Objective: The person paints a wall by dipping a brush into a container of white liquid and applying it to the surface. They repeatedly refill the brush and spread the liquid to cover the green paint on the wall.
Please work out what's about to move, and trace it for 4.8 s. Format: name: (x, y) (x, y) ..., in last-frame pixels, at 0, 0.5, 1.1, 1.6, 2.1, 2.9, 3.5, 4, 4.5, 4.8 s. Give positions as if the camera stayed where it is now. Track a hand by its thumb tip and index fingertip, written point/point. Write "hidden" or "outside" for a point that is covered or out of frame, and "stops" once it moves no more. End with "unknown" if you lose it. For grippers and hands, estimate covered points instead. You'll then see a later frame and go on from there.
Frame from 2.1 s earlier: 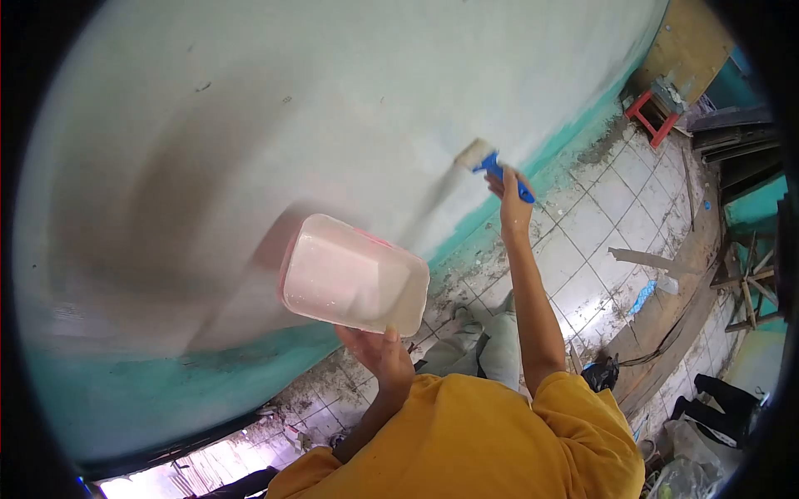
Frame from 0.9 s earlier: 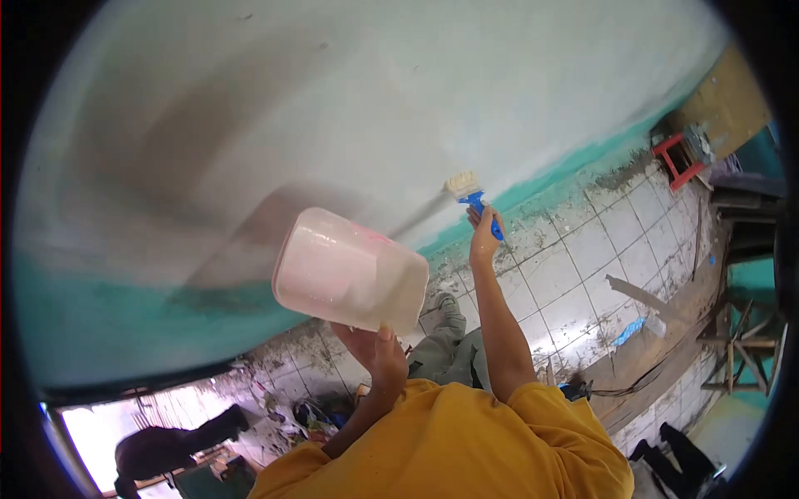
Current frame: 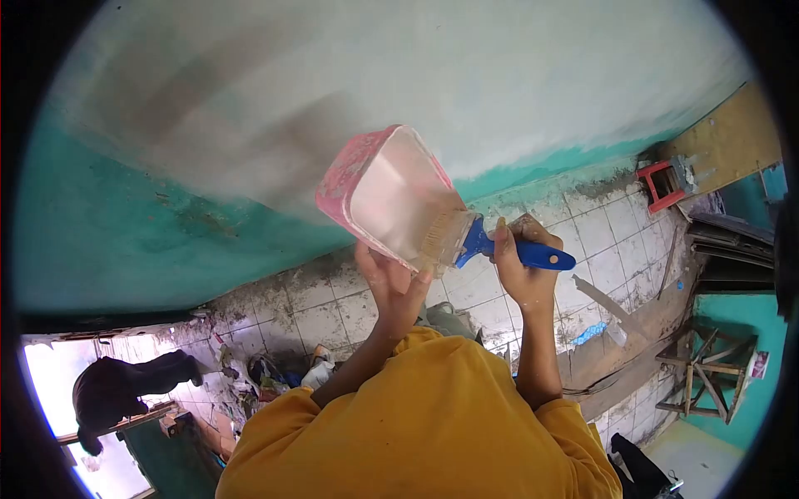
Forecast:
paintbrush with blue handle: (481, 243) (485, 213) (416, 104) (480, 172) (454, 177) (462, 179) (453, 181) (463, 146) (457, 129) (450, 148)
pink plastic paint container: (391, 200) (366, 165) (264, 164) (335, 151) (336, 186) (378, 202) (379, 204) (355, 205) (354, 201) (341, 199)
left hand: (431, 271)/(370, 222) (402, 239)/(345, 190) (292, 214)/(251, 192) (342, 203)/(315, 172) (358, 226)/(333, 206) (383, 238)/(379, 217) (388, 238)/(374, 221) (366, 239)/(348, 223) (356, 237)/(343, 214) (346, 238)/(333, 213)
right hand: (499, 229)/(502, 245) (518, 192)/(515, 208) (444, 112)/(437, 106) (494, 178)/(490, 173) (462, 180)/(459, 179) (469, 180)/(467, 179) (459, 181)/(459, 179) (475, 155)/(471, 147) (469, 133)/(467, 126) (462, 154)/(457, 146)

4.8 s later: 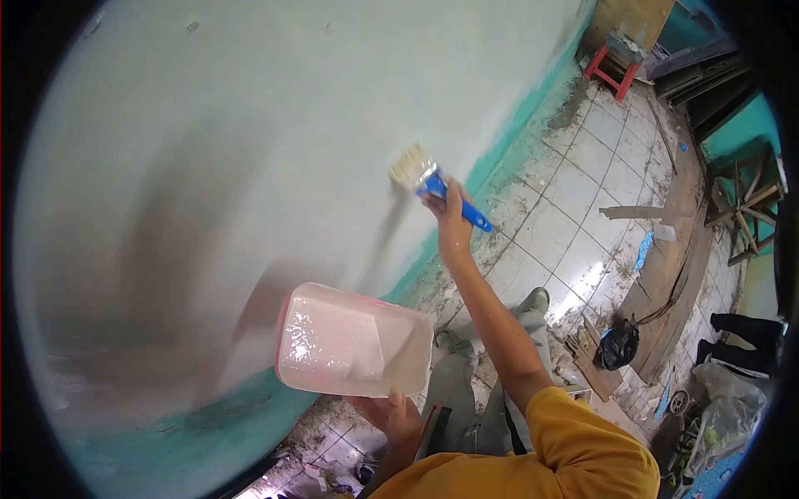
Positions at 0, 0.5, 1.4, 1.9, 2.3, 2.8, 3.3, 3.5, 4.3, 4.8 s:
paintbrush with blue handle: (434, 185) (507, 224) (704, 188) (696, 132) (667, 84) (659, 55) (606, 72) (566, 93) (540, 92) (528, 129)
pink plastic paint container: (355, 342) (380, 274) (615, 129) (628, 70) (593, 31) (577, 38) (582, 95) (558, 119) (556, 157) (548, 168)
left hand: (393, 386)/(357, 363) (419, 337)/(372, 305) (675, 210)/(588, 171) (690, 152)/(612, 104) (664, 101)/(577, 55) (637, 81)/(574, 64) (624, 108)/(588, 116) (598, 133)/(565, 137) (590, 166)/(563, 170) (584, 176)/(555, 183)
right hand: (455, 184)/(440, 176) (526, 222)/(513, 218) (710, 189)/(701, 184) (702, 126)/(695, 123) (669, 74)/(664, 78) (658, 41)/(658, 51) (619, 70)/(609, 71) (579, 94)/(571, 96) (554, 93)/(544, 96) (537, 130)/(533, 134)

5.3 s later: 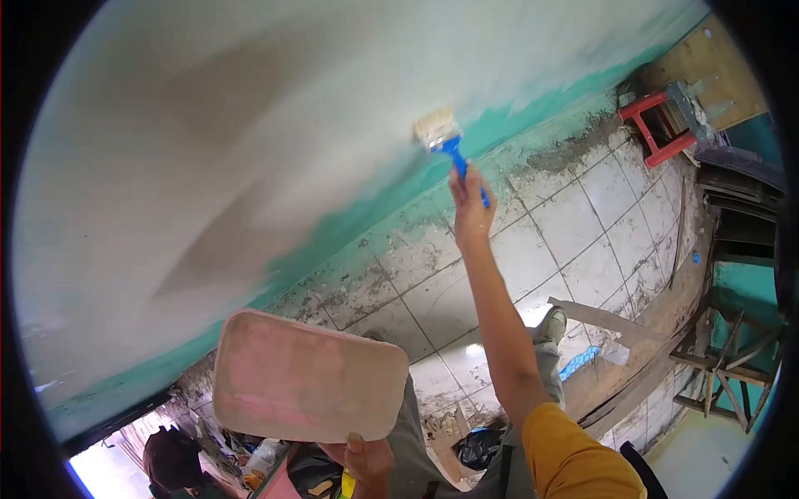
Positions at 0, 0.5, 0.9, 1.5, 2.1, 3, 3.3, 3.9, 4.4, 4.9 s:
paintbrush with blue handle: (451, 147) (478, 115) (442, 182) (434, 183) (435, 167) (434, 193) (452, 146) (438, 172) (432, 187) (425, 142)
pink plastic paint container: (311, 378) (315, 397) (307, 397) (316, 403) (326, 399) (315, 399) (323, 396) (326, 396) (306, 392) (301, 393)
left hand: (348, 442)/(316, 404) (357, 460)/(320, 421) (349, 458)/(315, 422) (361, 460)/(319, 426) (370, 450)/(324, 425) (358, 444)/(315, 417) (365, 444)/(321, 414) (369, 448)/(330, 417) (351, 444)/(320, 409) (343, 451)/(310, 415)
right hand: (475, 172)/(467, 164) (515, 157)/(499, 141) (458, 190)/(453, 188) (451, 197)/(447, 191) (459, 193)/(453, 184) (448, 205)/(445, 203) (482, 179)/(472, 169) (457, 187)/(451, 185) (446, 207)/(440, 202) (464, 183)/(449, 170)

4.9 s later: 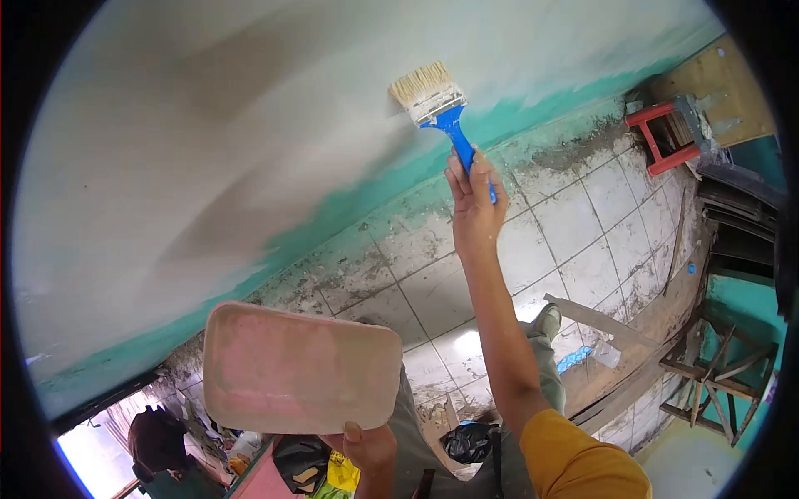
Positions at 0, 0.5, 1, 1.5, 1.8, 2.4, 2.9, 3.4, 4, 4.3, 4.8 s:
paintbrush with blue handle: (447, 121) (431, 146) (426, 182) (428, 156) (437, 186) (572, 362) (574, 375) (598, 396) (579, 391) (584, 376) (507, 236)
pink plastic paint container: (302, 369) (287, 371) (285, 375) (280, 379) (284, 384) (367, 332) (448, 334) (468, 332) (444, 334) (407, 332) (299, 356)
left hand: (346, 433)/(310, 394) (325, 433)/(299, 395) (322, 437)/(296, 402) (320, 448)/(294, 410) (321, 445)/(293, 413) (429, 410)/(347, 363) (504, 419)/(400, 379) (534, 418)/(485, 368) (523, 412)/(472, 376) (508, 404)/(429, 373) (370, 426)/(300, 390)
right hand: (483, 163)/(468, 151) (458, 171)/(449, 165) (441, 194)/(437, 194) (454, 187)/(445, 178) (455, 199)/(449, 199) (667, 341)/(635, 351) (654, 342)/(620, 356) (639, 437)/(645, 390) (606, 417)/(622, 397) (629, 399)/(625, 382) (544, 262)/(533, 251)

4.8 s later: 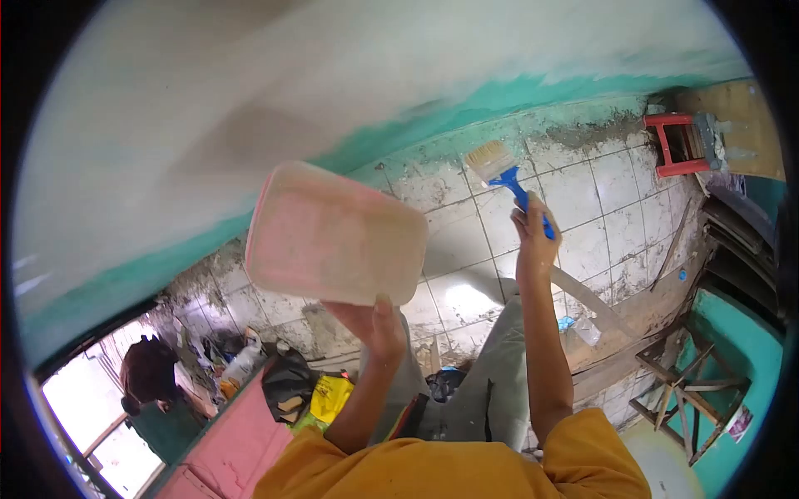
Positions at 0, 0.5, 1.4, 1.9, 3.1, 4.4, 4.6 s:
paintbrush with blue handle: (508, 178) (451, 115) (457, 117) (467, 108) (505, 89) (504, 103) (532, 72)
pink plastic paint container: (336, 235) (292, 256) (299, 263) (306, 261) (331, 249) (328, 202) (321, 208)
left hand: (385, 296)/(328, 268) (324, 304)/(296, 282) (329, 307)/(304, 283) (335, 306)/(314, 280) (362, 300)/(336, 272) (357, 269)/(335, 231) (349, 270)/(328, 235)
right hand: (535, 204)/(528, 195) (463, 123)/(460, 123) (469, 130)/(466, 128) (483, 133)/(478, 125) (525, 112)/(515, 106) (515, 115)/(509, 116) (553, 103)/(541, 98)

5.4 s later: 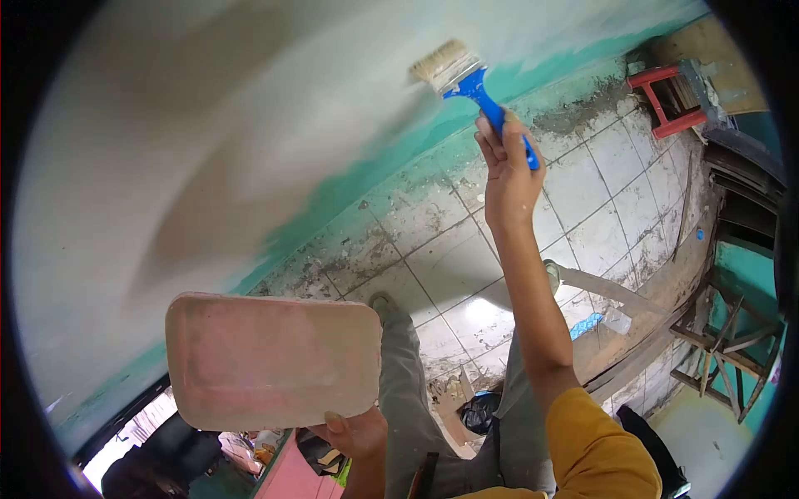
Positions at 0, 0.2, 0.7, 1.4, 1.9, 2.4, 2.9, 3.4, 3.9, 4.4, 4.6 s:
paintbrush with blue handle: (472, 87) (459, 104) (437, 130) (421, 159) (411, 153) (416, 133) (409, 155) (409, 156) (413, 133) (407, 172) (389, 149)
pink plastic paint container: (273, 362) (267, 369) (264, 378) (249, 381) (249, 382) (251, 383) (266, 368) (259, 371) (256, 371) (250, 369) (251, 379)
left hand: (329, 431)/(296, 385) (319, 426)/(294, 389) (309, 434)/(289, 395) (301, 436)/(282, 412) (301, 432)/(269, 400) (295, 439)/(275, 404) (303, 417)/(287, 387) (296, 423)/(287, 392) (291, 426)/(276, 392) (292, 429)/(281, 398) (296, 435)/(272, 405)
right hand: (514, 125)/(499, 115) (493, 143)/(480, 129) (459, 144)/(455, 140) (437, 171)/(434, 169) (433, 174)/(429, 167) (451, 175)/(440, 159) (432, 173)/(427, 168) (429, 180)/(425, 174) (450, 173)/(440, 159) (419, 185)/(419, 182) (421, 186)/(416, 174)

